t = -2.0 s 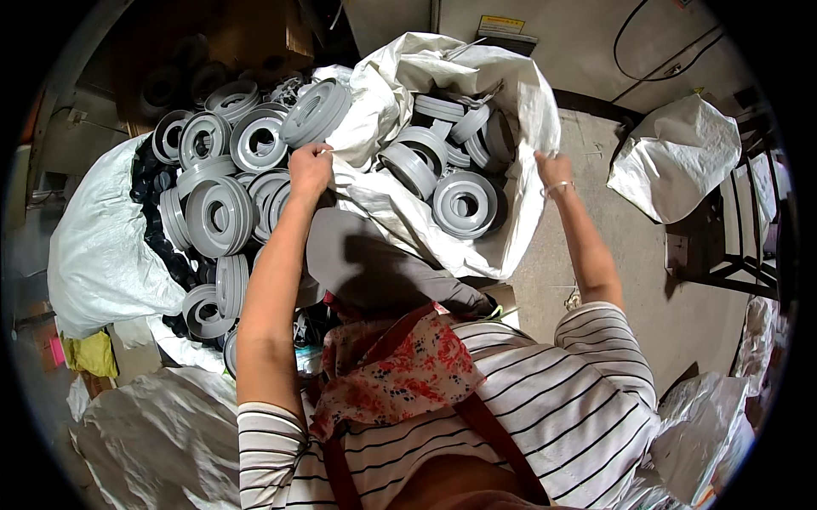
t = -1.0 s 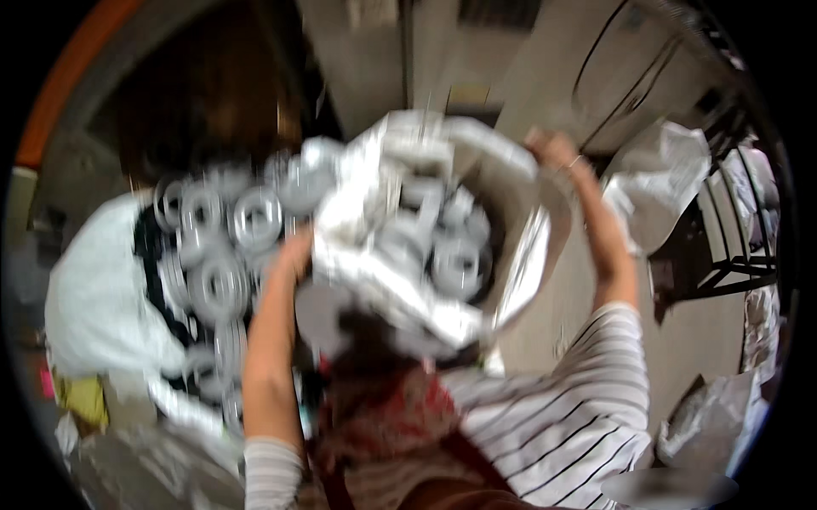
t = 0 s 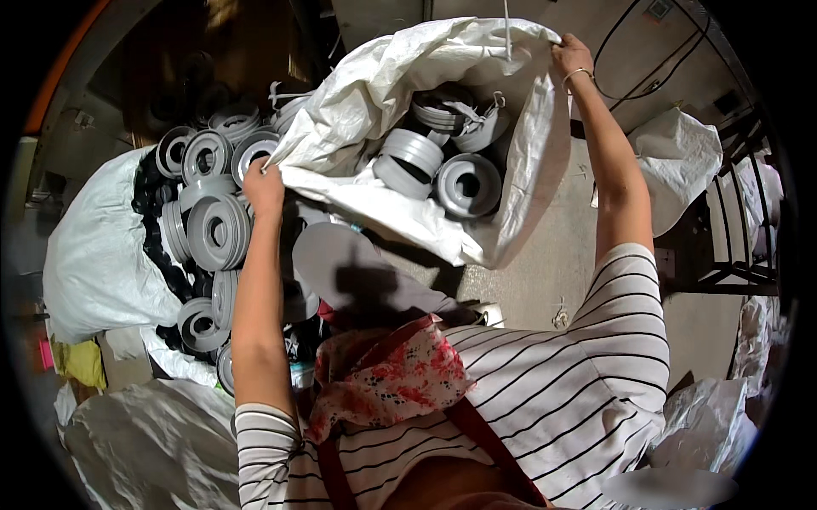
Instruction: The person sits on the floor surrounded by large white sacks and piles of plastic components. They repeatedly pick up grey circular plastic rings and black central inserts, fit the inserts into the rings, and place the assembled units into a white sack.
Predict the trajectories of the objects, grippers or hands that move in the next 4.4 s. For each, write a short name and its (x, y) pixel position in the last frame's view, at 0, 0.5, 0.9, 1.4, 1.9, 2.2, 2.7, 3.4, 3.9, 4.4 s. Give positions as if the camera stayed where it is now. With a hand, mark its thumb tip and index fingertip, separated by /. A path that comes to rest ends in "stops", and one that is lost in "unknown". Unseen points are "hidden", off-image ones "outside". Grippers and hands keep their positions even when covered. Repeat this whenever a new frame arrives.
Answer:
white woven sack of rings: (431, 140) (425, 151) (434, 177) (425, 147) stops
grey plastic ring: (203, 325) (203, 325) (203, 325) (203, 325) (203, 325) (203, 323) (180, 373) (195, 360) (209, 368) (213, 371)
black plastic insert: hidden hidden hidden hidden hidden hidden hidden (191, 355) (206, 368) (211, 367)
left hand: (270, 168)/(266, 159) (312, 181)/(300, 176) (299, 182)/(294, 171) (235, 279)/(223, 276) (198, 367)/(197, 364) (195, 372)/(193, 373) (177, 381)/(187, 375) (194, 374)/(201, 361) (201, 377)/(212, 373) (209, 381)/(216, 366)
right hand: (552, 49)/(559, 49) (471, 253)/(461, 232) (538, 242)/(544, 239) (428, 226)/(425, 217) (207, 323)/(199, 304) (202, 300)/(202, 291) (183, 276)/(180, 267) (206, 338)/(192, 330) (229, 362)/(202, 352) (234, 362)/(207, 355)

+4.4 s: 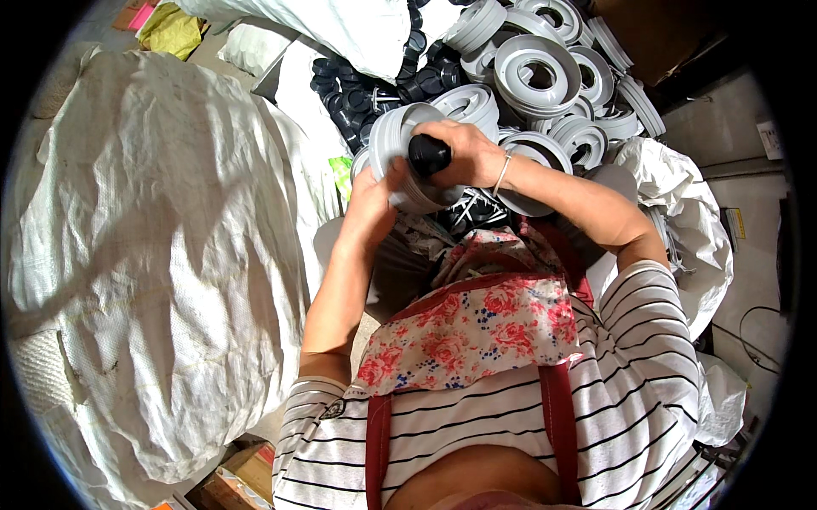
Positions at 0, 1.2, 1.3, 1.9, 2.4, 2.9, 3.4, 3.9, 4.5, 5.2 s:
grey plastic ring: (412, 157) (335, 87) stops
grey plastic ring: (465, 111) (465, 111) (465, 111) (399, 121) (421, 153) (424, 140) (359, 112) (334, 130) stops
grey plastic ring: (461, 156) (461, 156) (461, 156) (461, 156) (461, 156) (461, 156) (461, 156) (433, 140) (394, 117) (406, 127)
black plastic insert: (428, 153) (337, 90) stops
black plastic insert: hidden hidden hidden (422, 109) (430, 155) (391, 131) (354, 110) (335, 131) stops
black plastic insert: hidden hidden hidden hidden hidden hidden hidden hidden (402, 110) (423, 121)
left hand: (399, 160)/(412, 155) (411, 157)/(406, 110) (452, 154)/(449, 108) (384, 122)/(398, 126) (392, 147)/(409, 154) (422, 193)/(412, 159) (373, 165)/(366, 121) (417, 143)/(415, 134) (390, 125)/(392, 121) (413, 154)/(411, 149)
right hand: (435, 172)/(416, 136) (446, 75)/(437, 69) (451, 82)/(442, 76) (421, 112)/(422, 88) (446, 176)/(421, 133) (432, 131)/(420, 133) (453, 115)/(465, 112) (450, 81)/(454, 90) (418, 130)/(420, 115) (416, 133)/(415, 112)

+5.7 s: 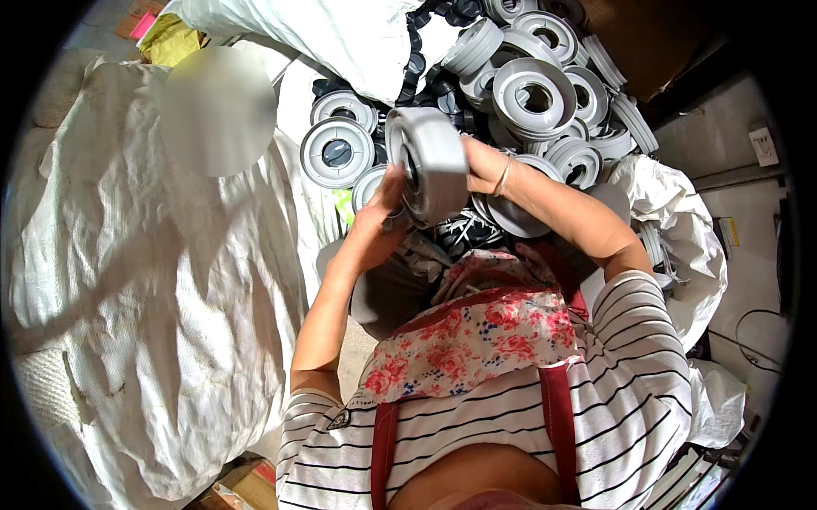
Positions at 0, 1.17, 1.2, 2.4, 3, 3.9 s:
grey plastic ring: (426, 166) (448, 229) stops
grey plastic ring: (472, 47) (382, 138) (380, 140) (428, 173) (417, 173) (364, 181)
grey plastic ring: (534, 97) (534, 97) (534, 97) (534, 97) (534, 97) (384, 142)
left hand: (412, 224)/(402, 167) (357, 150)/(362, 140) (359, 150)/(361, 140) (421, 190)/(422, 176) (437, 240)/(424, 189) (379, 131)/(386, 135)
right hand: (429, 145)/(413, 152) (430, 71)/(433, 64) (436, 72)/(435, 66) (448, 188)/(429, 146) (430, 151)/(420, 170) (414, 88)/(425, 79)

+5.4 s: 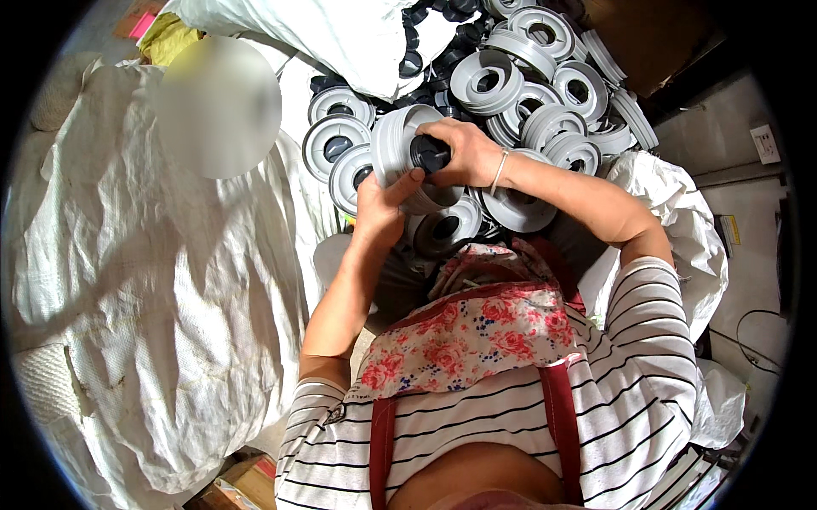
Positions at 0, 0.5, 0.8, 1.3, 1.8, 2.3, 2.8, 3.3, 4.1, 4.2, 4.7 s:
grey plastic ring: (416, 158) (410, 167) (408, 166) (329, 137) (327, 133) (327, 133) (327, 133) (327, 133) hidden hidden hidden
grey plastic ring: (486, 80) (486, 80) (486, 80) (482, 79) (393, 119) (408, 116) (420, 142) (425, 133) (313, 131) stops
grey plastic ring: (521, 51) (521, 51) (521, 51) (521, 51) (521, 51) (521, 51) (521, 51) (521, 51) (494, 51) (465, 58) (387, 101)
black plastic insert: (429, 153) (423, 164) (422, 165) (328, 137) (326, 132) (326, 132) (326, 132) (326, 132) hidden hidden hidden
black plastic insert: hidden hidden hidden hidden hidden (416, 116) (431, 140) (381, 133) (307, 128) stops
left hand: (420, 172)/(421, 164) (400, 172)/(409, 164) (405, 172)/(406, 162) (379, 156)/(343, 126) (380, 123)/(389, 124) (391, 122)/(406, 124) (411, 151)/(417, 150) (427, 200)/(405, 141) (372, 149)/(362, 128) (391, 129)/(395, 121) (408, 131)/(396, 120)
right hand: (433, 174)/(422, 136) (438, 183)/(408, 146) (427, 180)/(410, 146) (485, 110)/(478, 96) (434, 86)/(435, 79) (426, 130)/(425, 113) (437, 160)/(421, 114) (436, 115)/(411, 120) (508, 73)/(508, 51) (488, 93)/(486, 69) (431, 89)/(428, 63)

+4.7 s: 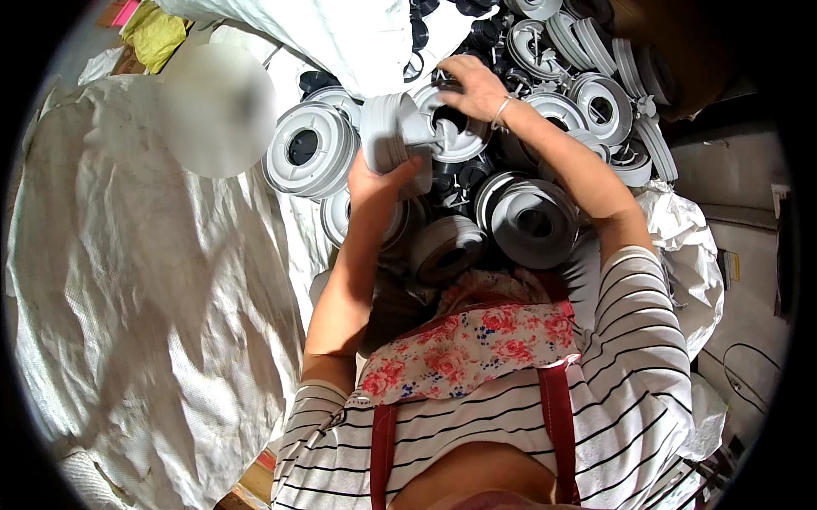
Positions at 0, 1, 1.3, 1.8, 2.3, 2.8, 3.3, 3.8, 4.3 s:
grey plastic ring: (396, 138) (399, 146) (434, 147) (459, 222) (466, 221) (450, 208) (451, 218) (430, 212) (447, 264)
grey plastic ring: (532, 223) (532, 223) (532, 223) (532, 223) (532, 223) (532, 223) (532, 223) (532, 223) (489, 163)
black plastic insert: hidden (432, 98) (444, 137) (466, 218) (474, 211) (464, 198) (466, 203) (445, 215) (451, 280)
left hand: (416, 162)/(402, 146) (397, 145)/(400, 140) (421, 166)/(432, 159) (423, 208)/(437, 206) (451, 238)/(458, 236) (469, 255)/(463, 241) (454, 254)/(454, 236) (459, 279)/(442, 248) (434, 234)/(422, 197)
right hand: (442, 100)/(439, 68) (438, 118)/(441, 100) (448, 161)/(442, 110) (490, 243)/(457, 213) (488, 244)/(466, 197) (460, 219)/(467, 191) (458, 238)/(465, 197) (473, 236)/(479, 218) (501, 151)/(511, 125)

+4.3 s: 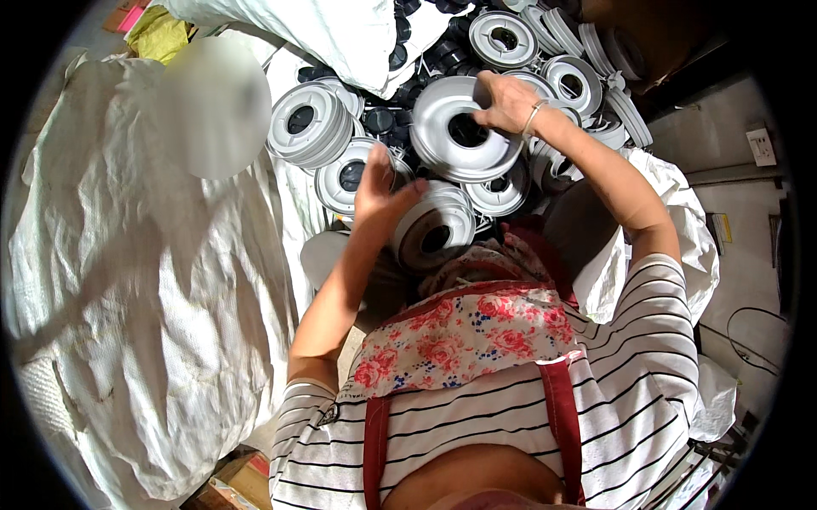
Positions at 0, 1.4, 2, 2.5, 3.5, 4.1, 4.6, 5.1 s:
grey plastic ring: (466, 129) (422, 144) (436, 158) (472, 220) (497, 229) stops
grey plastic ring: (547, 121) (547, 121) (547, 121) (546, 125) (384, 123) (423, 151) (439, 185) (439, 201)
black plastic insert: hidden (433, 143) (453, 160) (476, 227) (418, 77) hidden hidden hidden
black plastic insert: hidden hidden hidden hidden (418, 77) (434, 154) (448, 194) (446, 205)
left hand: (416, 181)/(405, 155) (414, 154)/(418, 141) (463, 204)/(446, 176) (475, 253)/(486, 228) (380, 125)/(383, 122) (407, 162)/(415, 155) (412, 185)/(424, 179) (418, 197)/(430, 188)
right hand: (476, 117)/(483, 95) (446, 167)/(425, 118) (464, 159)/(463, 154) (551, 150)/(530, 135) (429, 93)/(435, 77) (454, 172)/(417, 128) (468, 196)/(434, 178) (470, 219)/(436, 195)

